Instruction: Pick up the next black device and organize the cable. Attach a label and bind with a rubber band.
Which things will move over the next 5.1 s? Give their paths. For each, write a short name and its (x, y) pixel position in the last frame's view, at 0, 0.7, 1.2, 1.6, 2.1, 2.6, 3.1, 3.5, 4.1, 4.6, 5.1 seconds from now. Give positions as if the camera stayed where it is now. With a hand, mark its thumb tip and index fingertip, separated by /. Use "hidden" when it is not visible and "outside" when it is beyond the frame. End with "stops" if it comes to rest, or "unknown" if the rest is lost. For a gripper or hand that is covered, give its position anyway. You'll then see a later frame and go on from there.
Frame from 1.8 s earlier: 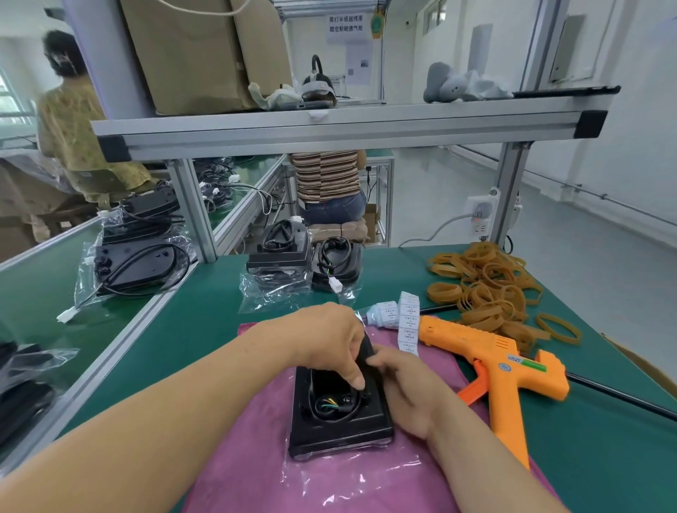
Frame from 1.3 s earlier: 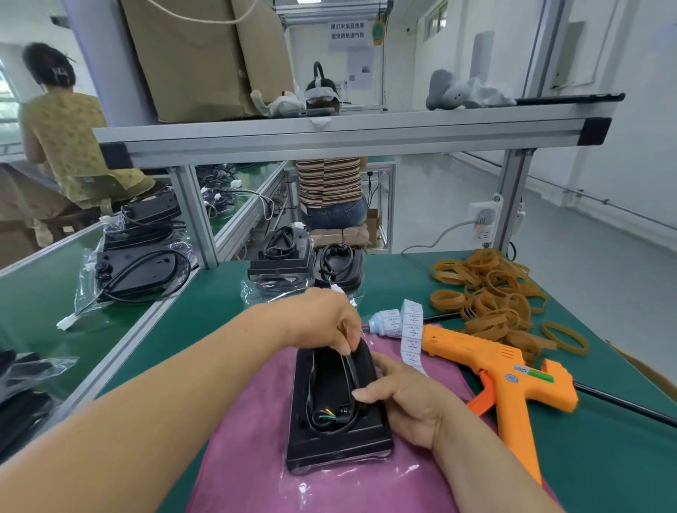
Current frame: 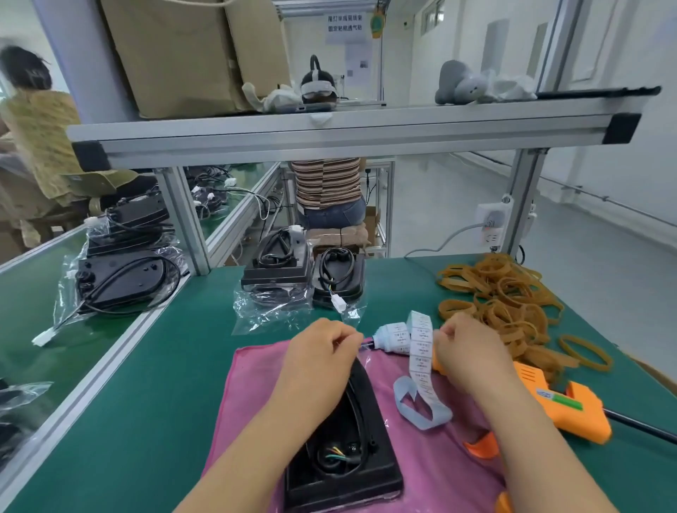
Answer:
black and red device with cable in clear plastic: (344, 442) (349, 434) (349, 434) (349, 434) (349, 434) (340, 428) (340, 432) (337, 431) (340, 428) (338, 419) (338, 431)
strip of white labels: (421, 365) (422, 333) (420, 320) (416, 316) (391, 326) (392, 333) (397, 338) stops
small white label sticker: hidden hidden hidden (403, 319) (317, 325) (332, 390) (334, 392) (325, 394) stops
left hand: (355, 334)/(361, 345) (399, 311)/(392, 292) (403, 318)/(403, 308) (400, 322)/(399, 315) (309, 324)/(306, 322) (329, 376)/(317, 353) (331, 379)/(308, 350) (320, 374)/(297, 364) (326, 392)/(307, 369) (322, 393)/(302, 368) (320, 321)/(335, 314)
right hand: (442, 329)/(442, 339) (417, 336)/(409, 354) (402, 326)/(385, 318) (399, 314)/(393, 314) (387, 311)/(397, 329) (353, 366)/(365, 356) (336, 379)/(356, 367) (326, 378)/(348, 351) (353, 344)/(376, 352) (468, 306)/(460, 311) (373, 317)/(364, 320)

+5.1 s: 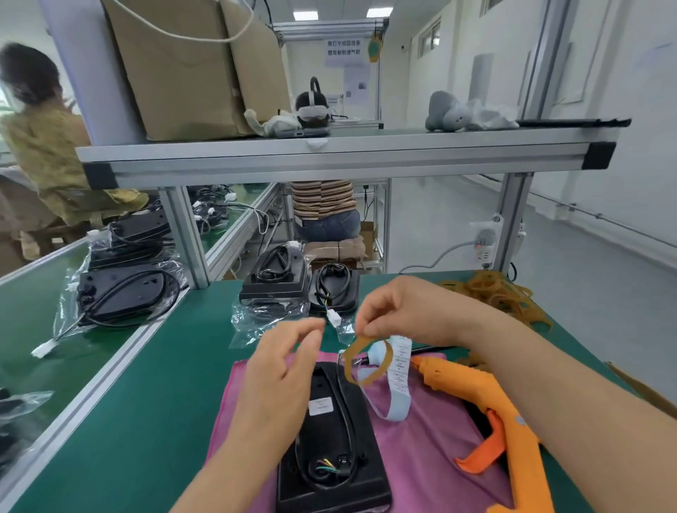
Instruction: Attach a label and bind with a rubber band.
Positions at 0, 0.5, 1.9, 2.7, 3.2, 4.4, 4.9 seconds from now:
black and red device with cable in clear plastic: (330, 439) (330, 439) (328, 440) (329, 441) (325, 447) (310, 423) (311, 425)
small white label sticker: (320, 405) (320, 405) (320, 405) (326, 410) (323, 424) (310, 405) (309, 410)
tan rubber band: (365, 354) (332, 373) (244, 376) (260, 378) (226, 370) (291, 362) (305, 355)
tan rubber band: (368, 363) (327, 434) (404, 429) stops
left hand: (314, 335)/(328, 329) (324, 375)/(333, 380) (253, 363)/(259, 393) (281, 365)/(286, 359) (252, 382)/(257, 340) (327, 376)/(295, 306) (337, 363)/(308, 316)
right hand: (364, 332)/(356, 335) (327, 364)/(328, 351) (340, 345)/(353, 353) (338, 384)/(355, 352) (348, 403)/(328, 354) (311, 385)/(297, 331) (314, 398)/(301, 335)

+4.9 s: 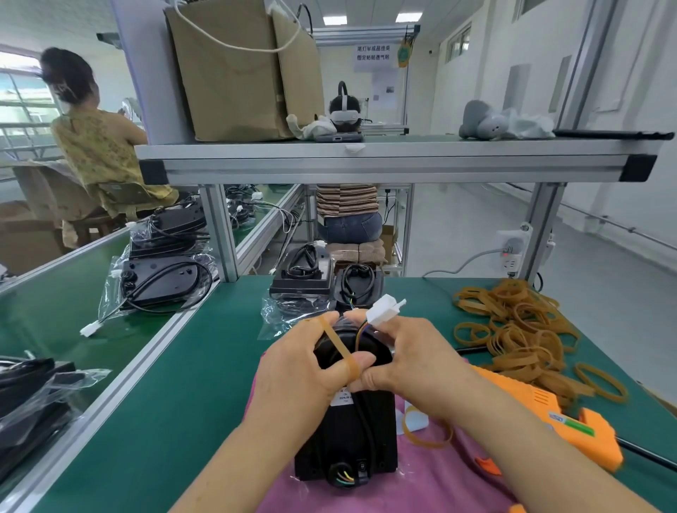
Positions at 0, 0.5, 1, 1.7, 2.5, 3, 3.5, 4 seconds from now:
tan rubber band: (338, 347) (340, 344) (346, 343) (360, 305) (386, 372) (381, 371) (379, 374) (338, 375)
left hand: (369, 356)/(342, 311) (373, 358)/(347, 304) (370, 348)/(349, 318) (370, 351)/(356, 320) (372, 367)/(359, 327) (369, 365)/(359, 332) (369, 366)/(366, 327) (271, 284)/(326, 324)
right hand: (347, 388)/(336, 328) (321, 305)/(343, 315) (323, 318)/(332, 318) (362, 262)/(338, 258) (396, 353)/(394, 340) (375, 352)/(366, 343) (375, 313)/(342, 323) (390, 310)/(360, 339)

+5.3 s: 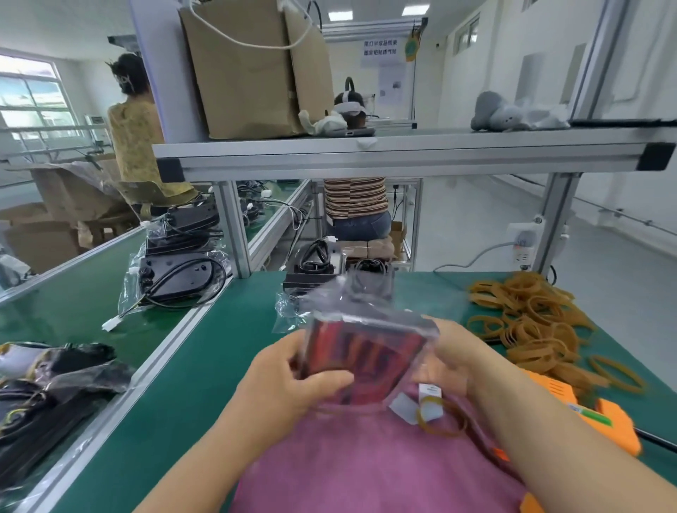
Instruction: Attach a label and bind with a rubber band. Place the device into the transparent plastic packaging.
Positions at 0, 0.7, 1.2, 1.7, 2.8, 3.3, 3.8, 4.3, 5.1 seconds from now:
black and red device with cable in clear plastic: (362, 354) (366, 430) (372, 428) (376, 425) (379, 427) (372, 412) (371, 399) stops
tan rubber band: hidden (365, 458) (372, 473) hidden (381, 480) (382, 474) (383, 466) (384, 466) (387, 460)
tan rubber band: (441, 417) hidden hidden hidden (297, 371) (295, 364) (312, 332) (325, 336) (324, 338)
left hand: (350, 381)/(343, 350) (355, 392)/(358, 418) (361, 393)/(327, 415) (393, 336)/(392, 299) (304, 366)/(309, 372) (320, 345)/(336, 363) (338, 350)/(329, 294) (348, 359)/(336, 297) (352, 370)/(341, 302)
right hand: (401, 317)/(386, 328) (428, 441)/(442, 420) (432, 431)/(444, 425) (391, 354)/(379, 360) (379, 364)/(397, 369) (383, 342)/(384, 311) (372, 329)/(380, 287) (417, 265)/(419, 258) (325, 314)/(313, 286)

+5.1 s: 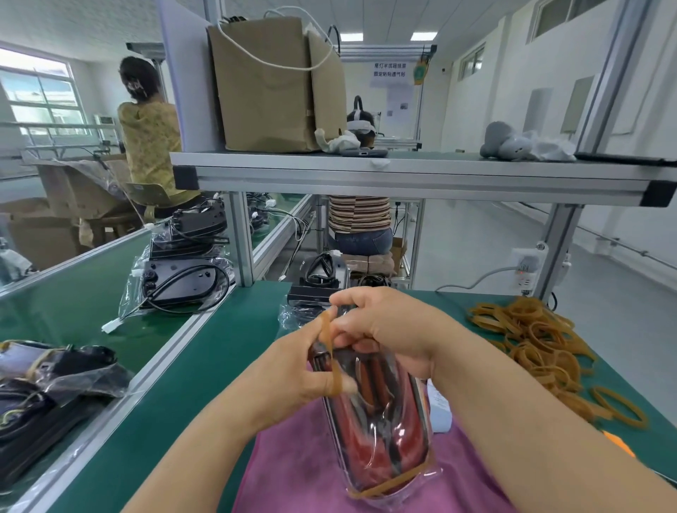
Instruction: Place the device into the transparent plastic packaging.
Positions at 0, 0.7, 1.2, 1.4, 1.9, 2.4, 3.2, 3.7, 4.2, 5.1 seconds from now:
black and red device with cable in clear plastic: (378, 418) (390, 434) (391, 443) (399, 446) (395, 443) (386, 446) (403, 444) (421, 433) (395, 435) (382, 385)
tan rubber band: (391, 483) (402, 512) outside outside outside outside outside outside outside (368, 407)
tan rubber band: (331, 354) (392, 377) (403, 413) (410, 415) (406, 412) (376, 416) (383, 413) (416, 399) (399, 396) (377, 406)
left hand: (359, 389)/(350, 318) (370, 397)/(393, 331) (371, 407)/(397, 350) (382, 406)/(405, 351) (378, 401)/(404, 350) (367, 410)/(384, 348) (358, 423)/(364, 406) (330, 392)/(327, 365) (367, 383)/(374, 379) (356, 422)/(371, 367)
right hand: (335, 331)/(322, 301) (398, 318)/(388, 299) (421, 375)/(430, 358) (417, 389)/(400, 376) (439, 366)/(436, 374) (375, 332)/(391, 366) (425, 332)/(434, 373) (455, 332)/(450, 370) (398, 350)/(395, 335) (399, 347)/(397, 369)

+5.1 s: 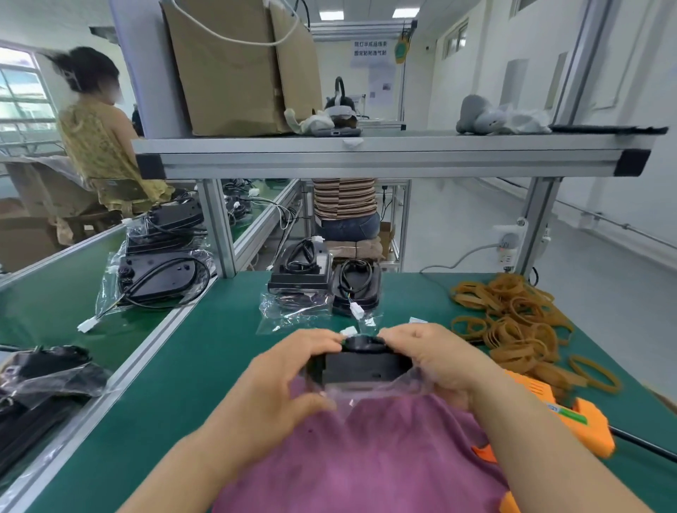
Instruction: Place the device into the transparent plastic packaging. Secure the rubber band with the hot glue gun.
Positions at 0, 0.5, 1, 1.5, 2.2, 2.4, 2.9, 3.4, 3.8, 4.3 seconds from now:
black and red device with cable in clear plastic: (360, 367) (347, 401) (347, 407) stops
tan rubber band: (349, 389) (340, 352) stops
tan rubber band: (356, 388) (348, 393) (347, 405) (347, 405) (347, 405) (347, 405) (347, 405) (341, 403) (337, 404) (334, 404)
orange hot glue gun: (555, 409) (555, 409) (555, 409) (555, 409) (554, 423) (582, 413) (524, 369) (475, 400) (486, 407) (477, 402)
left hand: (333, 405)/(345, 350) (303, 435)/(321, 419) (285, 420)/(306, 424) (296, 410)/(310, 408) (301, 409)/(312, 415) (301, 408)/(311, 414) (300, 409)/(311, 408) (298, 414)/(311, 416) stops
right hand: (376, 329)/(375, 351) (378, 411)/(370, 387) (423, 398)/(396, 391) (470, 426)/(470, 426) (518, 435)/(551, 462) (534, 431)/(541, 438) (510, 437)/(475, 368) (458, 417)/(461, 427) (476, 429)/(479, 431) (464, 418)/(474, 429)

